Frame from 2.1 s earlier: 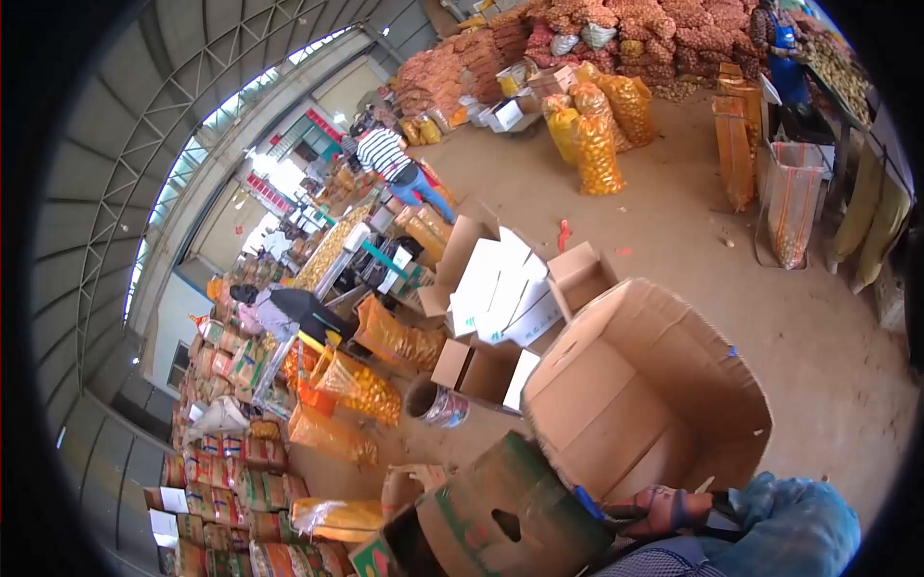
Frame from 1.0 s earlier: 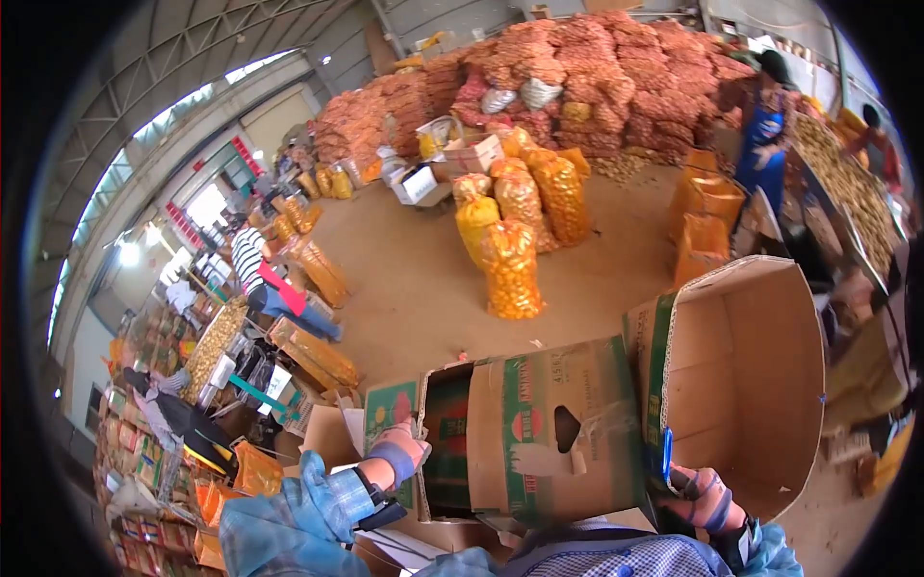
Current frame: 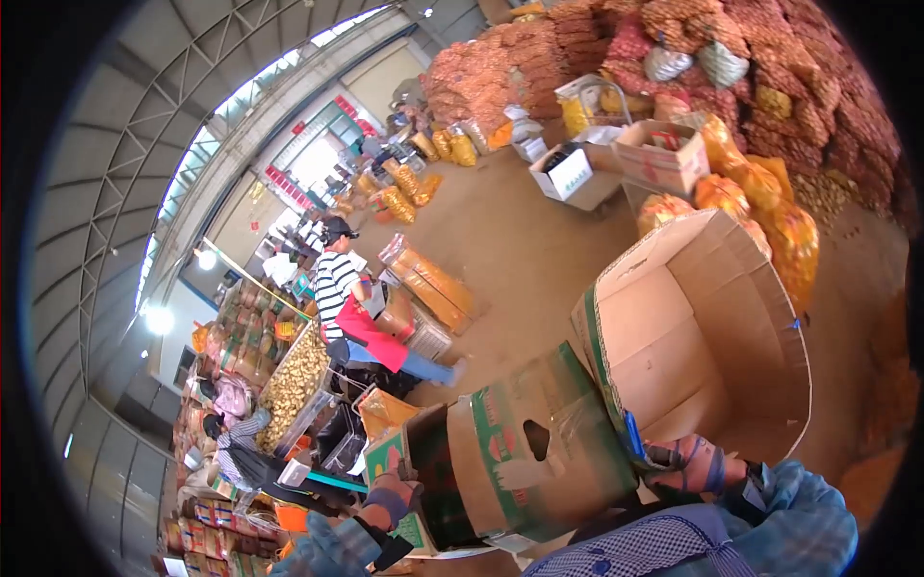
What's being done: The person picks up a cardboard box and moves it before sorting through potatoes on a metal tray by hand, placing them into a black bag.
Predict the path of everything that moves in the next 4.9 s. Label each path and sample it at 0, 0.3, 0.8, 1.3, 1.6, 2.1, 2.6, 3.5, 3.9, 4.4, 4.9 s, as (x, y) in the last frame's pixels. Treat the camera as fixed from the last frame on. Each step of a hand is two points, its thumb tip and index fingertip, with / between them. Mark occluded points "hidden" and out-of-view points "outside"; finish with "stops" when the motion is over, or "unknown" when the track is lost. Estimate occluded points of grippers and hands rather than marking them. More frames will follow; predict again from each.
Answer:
large open cardboard box with blue tape: (693, 343) (576, 244) (515, 165) (484, 142) (482, 130) (500, 112) (511, 100) (452, 149) (434, 169) (410, 184) (377, 198)
green printed cardboard box: (508, 454) (469, 357) (456, 252) (442, 205) (441, 177) (468, 139) (503, 129) (496, 132) (496, 132) hidden hidden
left hand: (420, 488)/(396, 453) (400, 387)/(389, 384) (407, 274)/(405, 270) (404, 222)/(405, 219) (410, 188)/(409, 187) (447, 147)/(446, 146) (504, 141)/(505, 142) (448, 158)/(442, 160) (445, 177)/(443, 182) (426, 189)/(423, 193) (400, 188)/(394, 190)
right hand: (653, 487)/(641, 452) (554, 334)/(544, 313) (496, 212)/(490, 204) (469, 169)/(466, 167) (463, 155)/(463, 152) (484, 127)/(487, 125) (504, 111)/(508, 106) (466, 142)/(462, 147) (448, 153)/(447, 160) (423, 165)/(422, 171) (390, 180)/(385, 182)

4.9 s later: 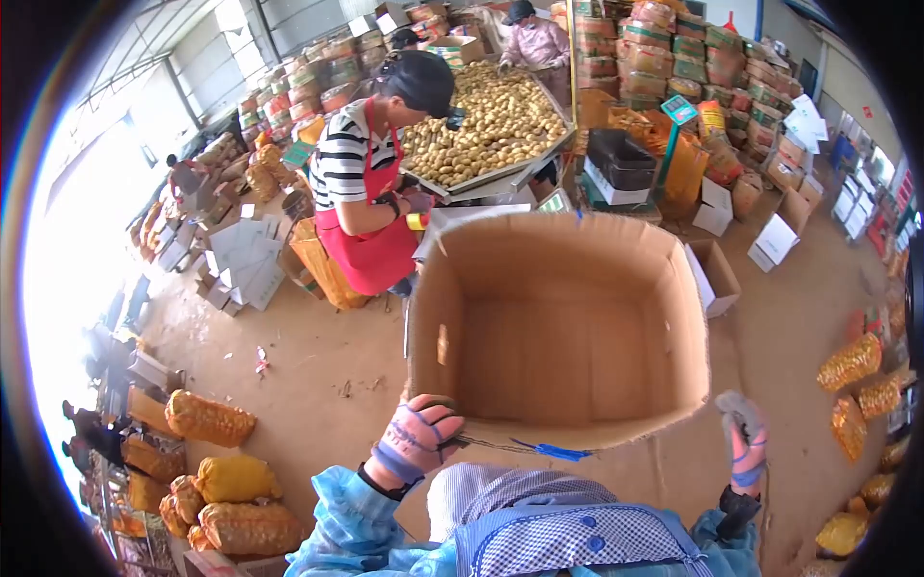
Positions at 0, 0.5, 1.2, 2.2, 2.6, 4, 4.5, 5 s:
large open cardboard box with blue tape: (556, 332) (439, 290) (431, 274) (459, 298) (460, 296) (450, 332) (488, 290) (488, 290)
left hand: (458, 448)/(463, 423) (390, 378)/(385, 358) (347, 324)/(337, 302) (348, 370)/(340, 353) (356, 378)/(346, 363) (360, 422)/(357, 419) (546, 412)/(539, 412) (671, 387)/(659, 379)
right hand: (727, 427)/(733, 401) (607, 374)/(598, 350) (522, 308)/(524, 267) (552, 334)/(518, 304) (546, 316)/(540, 281) (607, 417)/(615, 410) (691, 475)/(691, 474) (748, 424)/(746, 423)

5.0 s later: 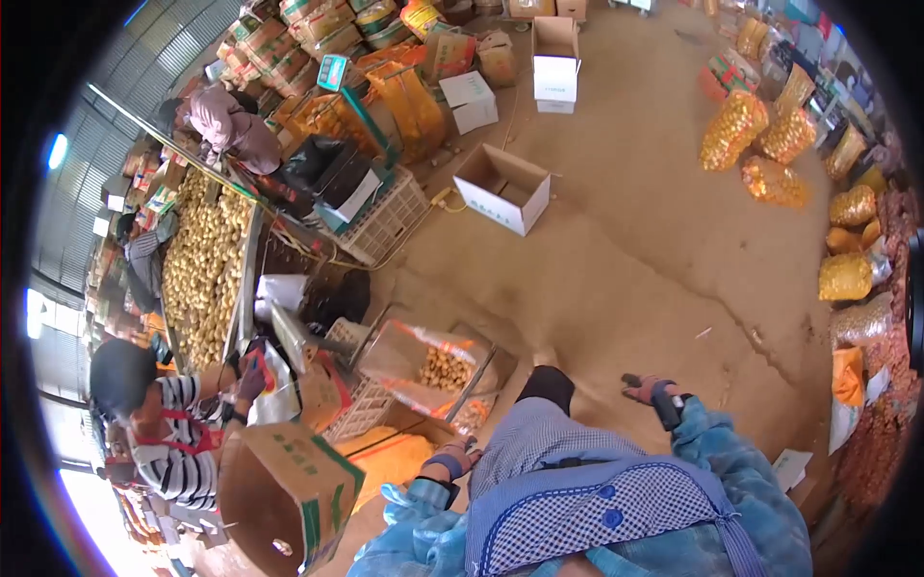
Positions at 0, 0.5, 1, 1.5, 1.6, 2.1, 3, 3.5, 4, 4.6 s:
left hand: (482, 451)/(472, 438) (473, 283)/(466, 278) (404, 201)/(399, 204) (308, 235)/(305, 246) (287, 253)/(284, 262) (188, 325)/(176, 331) (218, 297)/(213, 309) (205, 317)/(202, 324) (213, 306)/(211, 316) (209, 312)/(202, 323)
right hand: (622, 392)/(625, 378) (613, 253)/(616, 254) (509, 177)/(512, 179) (349, 174)/(350, 179) (322, 194)/(322, 200) (266, 231)/(268, 237) (244, 223)/(244, 231) (236, 241)/(232, 242) (226, 250)/(227, 254) (213, 251)/(218, 254)

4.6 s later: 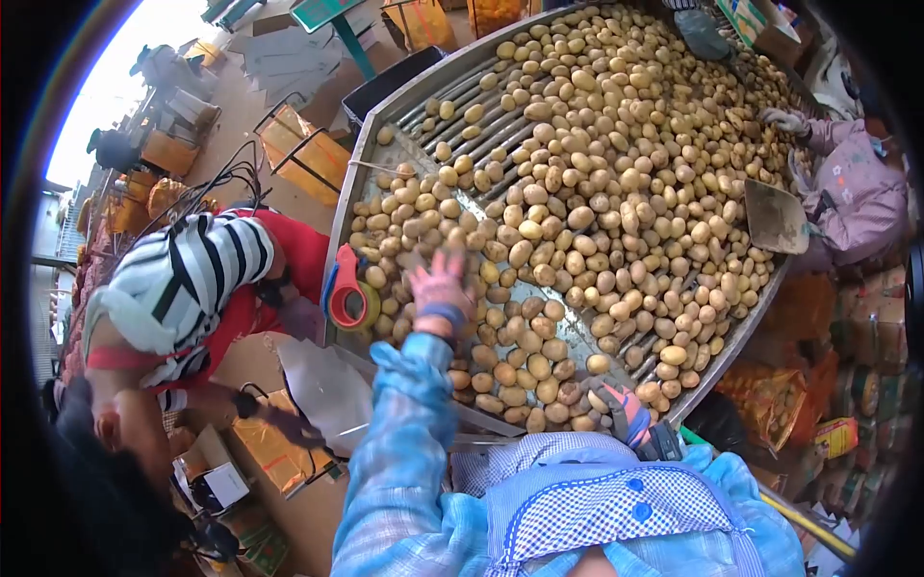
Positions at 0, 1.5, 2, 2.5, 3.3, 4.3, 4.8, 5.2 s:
pale tan potato: hidden hidden hidden (651, 398) (622, 411) (648, 425) (718, 527) (763, 509)
left hand: (473, 291)/(453, 255) (541, 221)/(535, 187) (610, 300)/(601, 275) (592, 232)/(595, 189) (541, 403)/(560, 362) (464, 312)/(444, 281) (526, 352)/(519, 313) (548, 360)/(546, 322)
right hand: (597, 385)/(586, 386) (598, 392)/(599, 369) (629, 397)/(626, 373) (643, 406)/(643, 390) (627, 410)/(613, 403) (659, 448)/(661, 400) (731, 527)/(723, 514) (771, 515)/(765, 518)

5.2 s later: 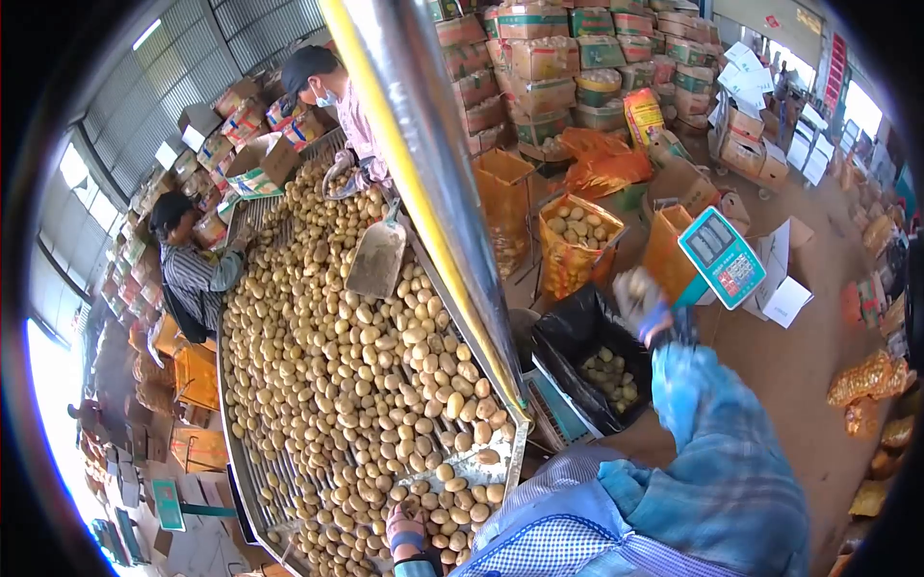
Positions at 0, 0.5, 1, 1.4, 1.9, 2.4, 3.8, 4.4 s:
yellowish oval potato: hidden hidden hidden hidden hidden hidden (471, 451) (503, 454)
left hand: (423, 513)/(400, 504) (441, 526)/(410, 511) (443, 533)/(406, 526) (398, 549)/(378, 547) (343, 519)/(327, 518) (364, 522)/(353, 517) (419, 510)/(403, 500) (457, 408)/(446, 394)
right hand: (641, 273)/(643, 280) (543, 403)/(537, 411) (464, 481)/(461, 484) (446, 498)/(445, 498) (446, 511)/(444, 509) (438, 505)/(442, 504) (469, 448)/(462, 445) (501, 461)/(495, 450)

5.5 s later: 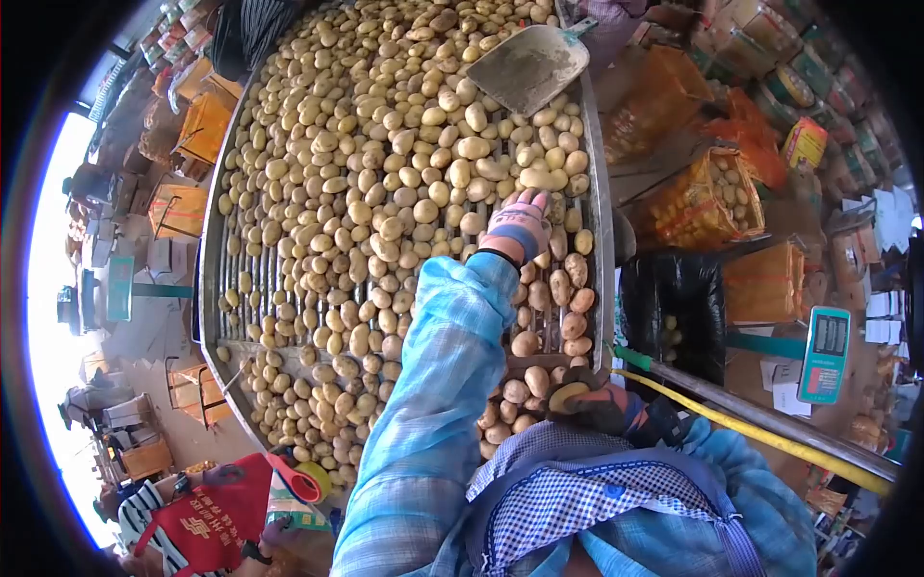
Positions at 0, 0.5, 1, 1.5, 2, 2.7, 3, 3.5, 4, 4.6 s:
yellowish oval potato: (569, 395) (588, 387) (574, 403) (591, 402) (585, 402) (705, 376) hidden hidden hidden hidden
left hand: (552, 225)/(542, 198) (496, 347)/(493, 313) (514, 337)/(507, 296) (444, 205)/(439, 172) (452, 270)/(456, 248) (455, 443)/(428, 411) (493, 464)/(457, 416) (473, 485)/(442, 463) (431, 502)/(405, 493) (426, 525)/(414, 518)
right hand: (571, 407)/(558, 396) (595, 370)/(574, 380) (583, 400)/(565, 393) (598, 389)/(577, 395) (598, 400)/(581, 383) (675, 403)/(677, 392) (582, 461)/(569, 437) (530, 437)/(507, 395) (470, 448)/(433, 412) (470, 467)/(430, 438)

